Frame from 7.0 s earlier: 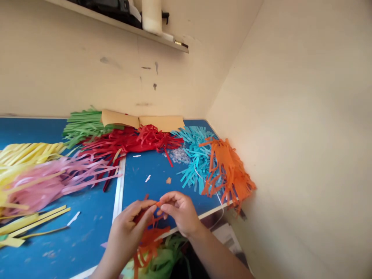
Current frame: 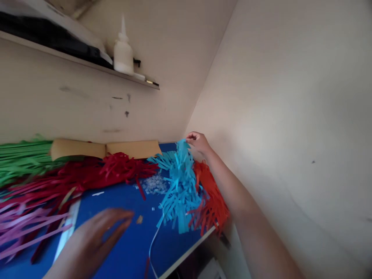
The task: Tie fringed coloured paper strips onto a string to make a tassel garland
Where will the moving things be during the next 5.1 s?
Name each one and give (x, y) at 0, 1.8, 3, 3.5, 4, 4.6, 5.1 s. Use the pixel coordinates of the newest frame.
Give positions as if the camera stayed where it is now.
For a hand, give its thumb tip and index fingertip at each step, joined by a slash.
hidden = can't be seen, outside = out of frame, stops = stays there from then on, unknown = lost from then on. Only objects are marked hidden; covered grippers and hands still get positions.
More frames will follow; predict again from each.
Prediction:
light blue fringed paper strip: (182, 174) (94, 258) (117, 249) (120, 250) (121, 247) (116, 249) (118, 243)
left hand: (132, 223)/(131, 215) outside (104, 258)/(99, 262) (105, 251)/(96, 260) (106, 248)/(100, 246) (90, 266)/(108, 259) (97, 271)/(113, 260)
right hand: (185, 140)/(185, 140) (129, 231)/(111, 218) (130, 243)/(135, 244) (134, 237)/(138, 239) (135, 237)/(139, 233) (133, 259)/(126, 248) (136, 252)/(128, 243)

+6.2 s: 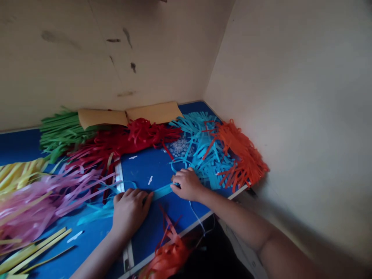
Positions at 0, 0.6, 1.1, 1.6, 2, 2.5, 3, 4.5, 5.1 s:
light blue fringed paper strip: (162, 191) (161, 189) (161, 194) (162, 193) (163, 193) (162, 191) (158, 193) (177, 266) (172, 276)
left hand: (152, 192)/(147, 200) (153, 197)/(157, 195) (148, 202)/(153, 202) (147, 199)/(145, 201) (145, 201)/(156, 198) (156, 193)/(158, 196) (145, 203)/(145, 200) (142, 272)/(158, 250) (162, 266)/(171, 250)
right hand: (171, 185)/(175, 186) (169, 189)/(173, 191) (171, 189)/(172, 192) (175, 186)/(179, 185) (173, 189)/(173, 190) (165, 189)/(167, 187) (170, 186)/(173, 185) (158, 269)/(159, 256) (165, 267)/(166, 248)

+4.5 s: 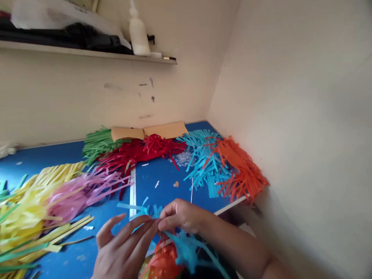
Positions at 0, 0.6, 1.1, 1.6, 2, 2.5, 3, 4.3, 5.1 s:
white string: (192, 192) (192, 192) (192, 192) (192, 192) (192, 192) (192, 192) (192, 192) (192, 192) (197, 211)
light blue fringed paper strip: (171, 236) (167, 245) (138, 254) (145, 249) (151, 251) (150, 241) (152, 243) (155, 231) (159, 248)
left hand: (147, 233)/(159, 223) (161, 240)/(168, 228) (130, 233)/(131, 236) (149, 231)/(149, 234) (155, 230)/(159, 226) (155, 234)/(163, 231) (162, 238)/(162, 233) (160, 235)/(164, 234) (163, 233)/(161, 237)
right hand: (158, 228)/(160, 232) (163, 232)/(165, 227) (171, 188)/(168, 185) (160, 211)/(159, 211) (162, 223)/(161, 221) (165, 227)/(161, 227) (163, 234)/(164, 234) (168, 226)/(166, 231) (193, 191)/(193, 195)

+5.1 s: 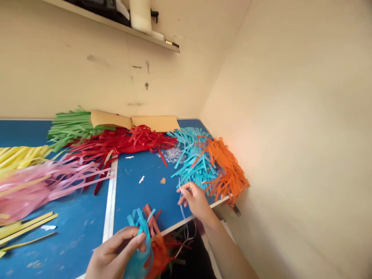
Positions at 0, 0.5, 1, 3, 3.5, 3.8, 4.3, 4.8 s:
white string: (183, 209) (156, 208) (150, 227) hidden hidden hidden hidden hidden
light blue fringed paper strip: (138, 250) (136, 261) (138, 262) hidden hidden hidden (135, 250) (135, 250)
red fringed paper strip: hidden hidden hidden (140, 138) (135, 126) (122, 69) (133, 187) (140, 191)
left hand: (145, 232)/(141, 237) (144, 227)/(138, 220) (146, 229)/(142, 223) (126, 201)/(133, 196) (143, 156)/(135, 153) (144, 156)/(136, 151) (132, 206)/(143, 199) (129, 207)/(136, 207)
right hand: (180, 188)/(179, 193) (155, 214)/(154, 227) (153, 225)/(151, 241) (137, 151)/(139, 152) (139, 120)/(142, 121) (132, 73)/(129, 74) (139, 208)/(139, 209) (158, 191)/(160, 178)

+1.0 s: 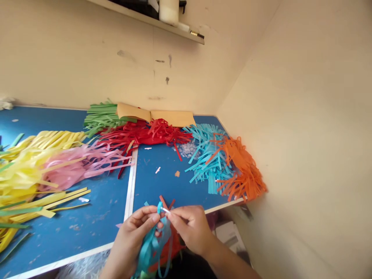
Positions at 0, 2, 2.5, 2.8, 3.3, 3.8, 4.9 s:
light blue fringed paper strip: (152, 244) hidden hidden hidden (149, 232) stops
red fringed paper strip: hidden (158, 131) (154, 119) (148, 62) (151, 176) (157, 181) (155, 188)
left hand: (163, 216)/(158, 210) (145, 188)/(151, 184) (160, 148)/(153, 145) (161, 148)/(153, 143) (150, 193)/(159, 188) (147, 193)/(153, 195) (156, 203)/(160, 188)
right hand: (169, 213)/(166, 227) (155, 143)/(156, 145) (159, 114)/(160, 115) (157, 66)/(155, 67) (155, 196)/(155, 197) (173, 183)/(176, 171) (165, 196)/(162, 192)

